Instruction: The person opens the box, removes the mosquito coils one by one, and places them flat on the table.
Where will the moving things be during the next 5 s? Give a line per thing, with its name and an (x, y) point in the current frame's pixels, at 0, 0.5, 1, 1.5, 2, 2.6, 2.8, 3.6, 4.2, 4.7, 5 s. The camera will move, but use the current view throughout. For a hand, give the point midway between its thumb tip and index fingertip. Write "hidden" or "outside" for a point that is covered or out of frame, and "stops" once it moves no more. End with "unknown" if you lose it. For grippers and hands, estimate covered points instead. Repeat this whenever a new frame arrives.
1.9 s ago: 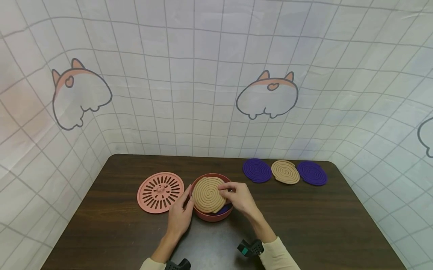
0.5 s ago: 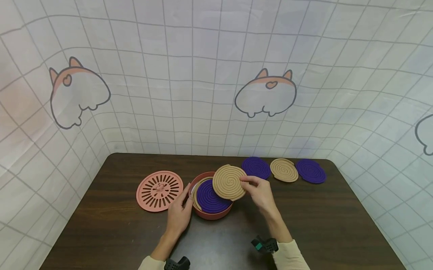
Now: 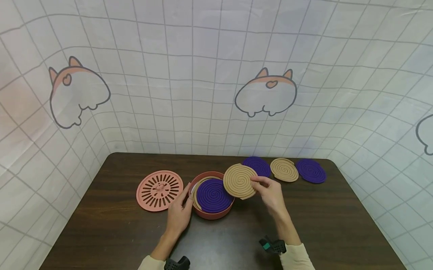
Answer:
tan mosquito coil: (240, 181) (249, 183) (255, 186) (255, 191) (257, 195) (260, 195) stops
right hand: (249, 179) (258, 181) (263, 183) (263, 187) (266, 187) (268, 188) (268, 188) (269, 187) (267, 180) (261, 177) (256, 176)

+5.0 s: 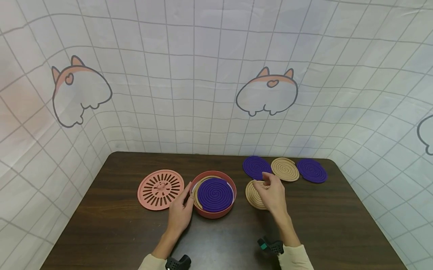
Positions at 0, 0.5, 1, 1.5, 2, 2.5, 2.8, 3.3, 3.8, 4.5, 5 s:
right hand: (256, 176) (247, 175) (235, 176) (226, 177) (218, 179) (217, 179) (216, 180) (217, 179) (220, 176) (220, 183) (219, 183)

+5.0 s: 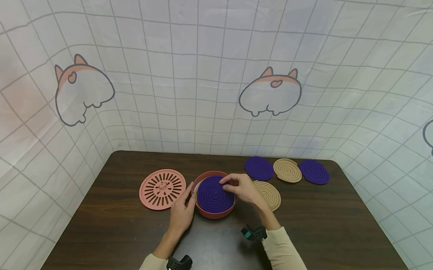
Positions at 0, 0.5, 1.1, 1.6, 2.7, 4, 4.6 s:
purple mosquito coil: (216, 194) (219, 190) (227, 190) (235, 190) (261, 187) (290, 189) (300, 191)
right hand: (221, 184) (225, 179) (234, 180) (242, 180) (269, 179) (298, 183) (307, 187)

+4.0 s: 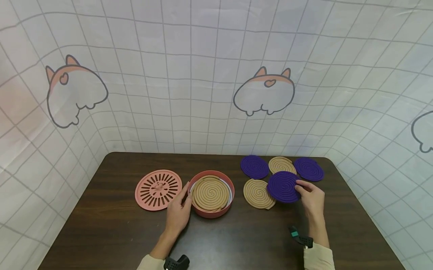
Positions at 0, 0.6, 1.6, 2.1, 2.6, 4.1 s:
purple mosquito coil: (285, 187) (294, 189) (294, 195) stops
right hand: (292, 181) (302, 185) (302, 196) (301, 194) (300, 187) (280, 173)

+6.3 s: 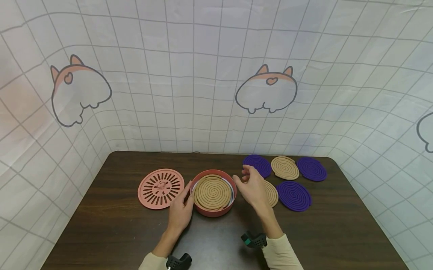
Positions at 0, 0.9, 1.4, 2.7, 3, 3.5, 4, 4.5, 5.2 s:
right hand: (237, 169) (222, 176) (218, 178) (218, 181) (217, 182) (217, 184) (217, 185) (217, 184) (226, 179)

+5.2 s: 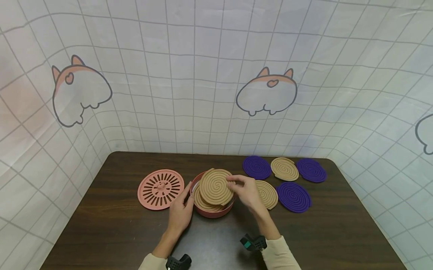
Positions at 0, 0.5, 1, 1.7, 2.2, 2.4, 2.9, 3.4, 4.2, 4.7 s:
tan mosquito coil: (216, 187) (221, 184) (225, 184) (233, 183) (238, 183) (241, 182) (254, 178) (268, 176) (290, 178) (301, 179)
right hand: (226, 180) (230, 178) (234, 177) (241, 176) (247, 177) (250, 177) (262, 174) (277, 172) (298, 175) (308, 177)

